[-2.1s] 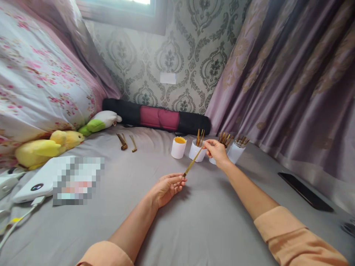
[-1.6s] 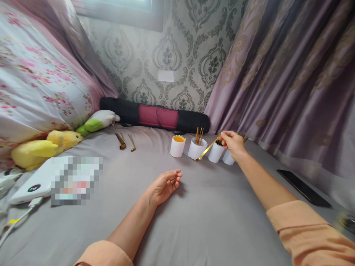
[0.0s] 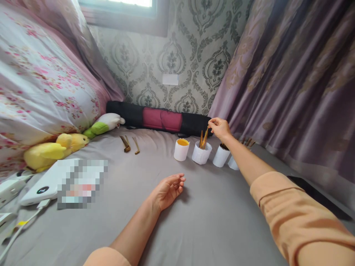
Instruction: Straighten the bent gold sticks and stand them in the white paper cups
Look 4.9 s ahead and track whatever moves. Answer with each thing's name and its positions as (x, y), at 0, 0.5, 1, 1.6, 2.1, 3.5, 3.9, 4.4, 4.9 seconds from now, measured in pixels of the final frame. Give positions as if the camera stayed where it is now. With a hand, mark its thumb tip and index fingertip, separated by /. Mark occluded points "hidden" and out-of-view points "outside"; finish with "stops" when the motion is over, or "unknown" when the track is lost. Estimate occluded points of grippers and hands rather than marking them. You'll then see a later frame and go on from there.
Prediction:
left hand: (181, 177)/(183, 175) (181, 177)/(183, 174) (181, 177)/(182, 175) (181, 177)/(183, 175) (180, 177)/(183, 175) (181, 176)/(183, 175) (181, 176)/(183, 175) (172, 174)/(173, 174) (100, 182)/(96, 179)
right hand: (209, 123)/(208, 123) (202, 128)/(201, 128) (200, 130)/(199, 130) (202, 130)/(201, 130) (203, 131)/(202, 129) (215, 148)/(211, 154) (199, 159)/(197, 166) (190, 162)/(188, 169) (190, 164)/(188, 171)

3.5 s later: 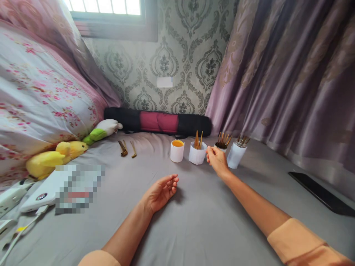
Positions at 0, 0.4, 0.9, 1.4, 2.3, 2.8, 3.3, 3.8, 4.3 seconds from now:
left hand: (173, 178)/(176, 176) (174, 177)/(176, 176) (165, 176)/(166, 176) (94, 187)/(91, 185) (152, 163)/(151, 165) (138, 152)/(139, 153) (137, 151)/(134, 152) (138, 153)/(136, 155) (137, 155)/(136, 156)
right hand: (208, 147)/(205, 154) (193, 159)/(191, 166) (183, 163)/(183, 170) stops

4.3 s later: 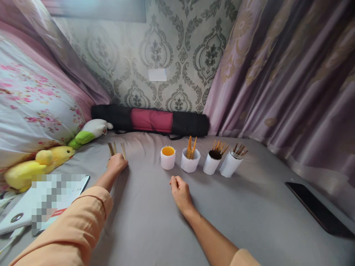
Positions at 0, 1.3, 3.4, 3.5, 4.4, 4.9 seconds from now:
gold stick: hidden hidden hidden hidden (130, 156) (139, 159)

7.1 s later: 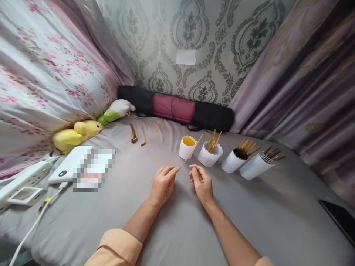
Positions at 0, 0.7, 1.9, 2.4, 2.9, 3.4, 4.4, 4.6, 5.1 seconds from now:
gold stick: (191, 152) (197, 166) (199, 166) (198, 169) (199, 168) (200, 168) (200, 173) stops
left hand: (175, 175)/(181, 168) (176, 178)/(183, 171) (177, 171)/(179, 171) (180, 174)/(183, 176) (185, 180)/(187, 183) (186, 188)/(189, 184) (188, 190)/(191, 188) stops
right hand: (194, 170)/(190, 167) (194, 168)/(191, 167) (197, 167)/(193, 167) (198, 167)/(194, 169) (198, 169)/(193, 171) (198, 170)/(193, 174) (211, 163)/(204, 165) (215, 161)/(208, 162) (224, 157)/(216, 158)

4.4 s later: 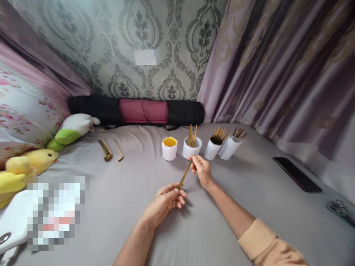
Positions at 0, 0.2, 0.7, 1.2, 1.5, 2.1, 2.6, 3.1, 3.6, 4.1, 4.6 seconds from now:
gold stick: (187, 170) (188, 169) (189, 170) (189, 169) (191, 166) (204, 144) (209, 129) (202, 132) (198, 136) (196, 136) (194, 136)
left hand: (180, 190)/(183, 186) (181, 190)/(184, 187) (181, 190)/(185, 187) (180, 189)/(181, 185) (178, 186)/(181, 183) (174, 184)/(177, 181) stops
right hand: (194, 157)/(189, 160) (198, 154)/(192, 156) (204, 148)/(198, 151) (203, 149)/(200, 153) (207, 143)/(205, 148) (225, 123)/(222, 128) (224, 109)/(221, 113) (209, 115)/(205, 118) (203, 122)/(200, 126) (199, 125)/(198, 129) (195, 127)/(195, 130)

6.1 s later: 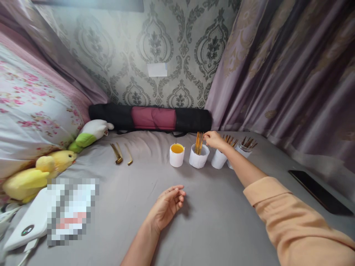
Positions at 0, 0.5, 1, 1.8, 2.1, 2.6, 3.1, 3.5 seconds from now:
left hand: (180, 190)/(182, 187) (179, 189)/(182, 187) (179, 189)/(181, 187) (177, 189)/(180, 187) (177, 188)/(179, 187) (173, 184)/(174, 183) (158, 170)/(157, 170) (144, 165)/(144, 165)
right hand: (205, 137)/(202, 138) (212, 134)/(207, 134) (211, 141)/(208, 145) (200, 161)/(197, 167) (187, 171)/(185, 179) (183, 174)/(181, 180) stops

